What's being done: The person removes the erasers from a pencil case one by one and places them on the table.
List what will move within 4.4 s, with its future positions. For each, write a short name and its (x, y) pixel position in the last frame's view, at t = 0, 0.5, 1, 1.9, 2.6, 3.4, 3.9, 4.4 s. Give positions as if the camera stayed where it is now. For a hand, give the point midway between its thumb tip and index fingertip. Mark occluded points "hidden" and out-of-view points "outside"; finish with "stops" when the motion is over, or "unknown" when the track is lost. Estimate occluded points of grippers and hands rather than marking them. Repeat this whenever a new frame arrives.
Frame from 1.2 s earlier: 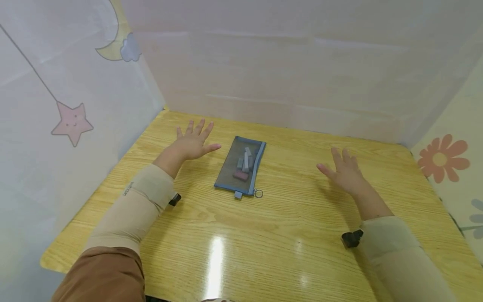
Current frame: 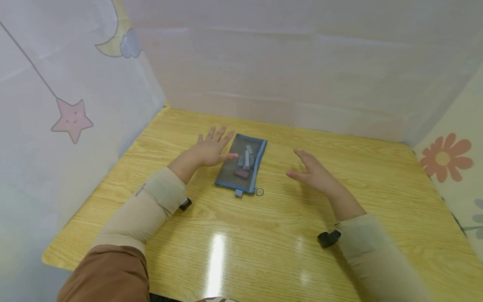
left hand: (241, 142) (245, 148) (254, 153) (258, 163) unknown

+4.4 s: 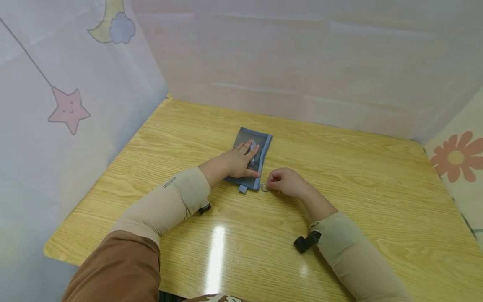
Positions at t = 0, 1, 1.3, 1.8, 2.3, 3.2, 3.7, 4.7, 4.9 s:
right hand: (272, 187) (272, 184) (273, 181) (274, 175) (275, 171) (275, 169) (274, 172) stops

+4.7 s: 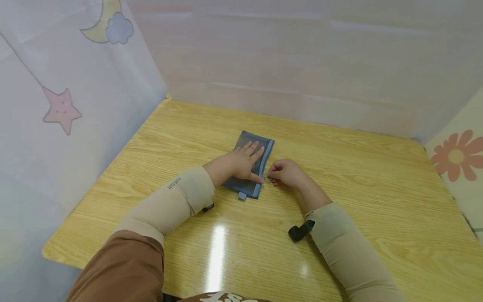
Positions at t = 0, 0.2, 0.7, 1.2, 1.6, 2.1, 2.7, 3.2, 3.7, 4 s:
right hand: (273, 175) (273, 175) (274, 175) (274, 175) (275, 174) (276, 171) (277, 168) (277, 166) (278, 162) (278, 162)

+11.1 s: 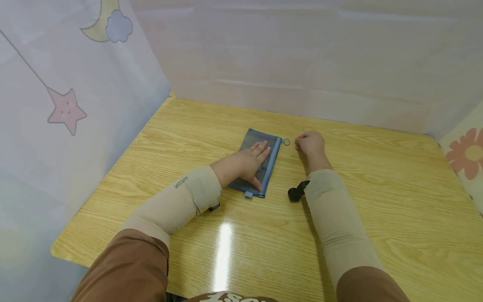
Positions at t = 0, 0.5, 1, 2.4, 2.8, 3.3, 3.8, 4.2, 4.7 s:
right hand: (302, 140) (308, 141) (312, 143) (303, 151) (297, 154) stops

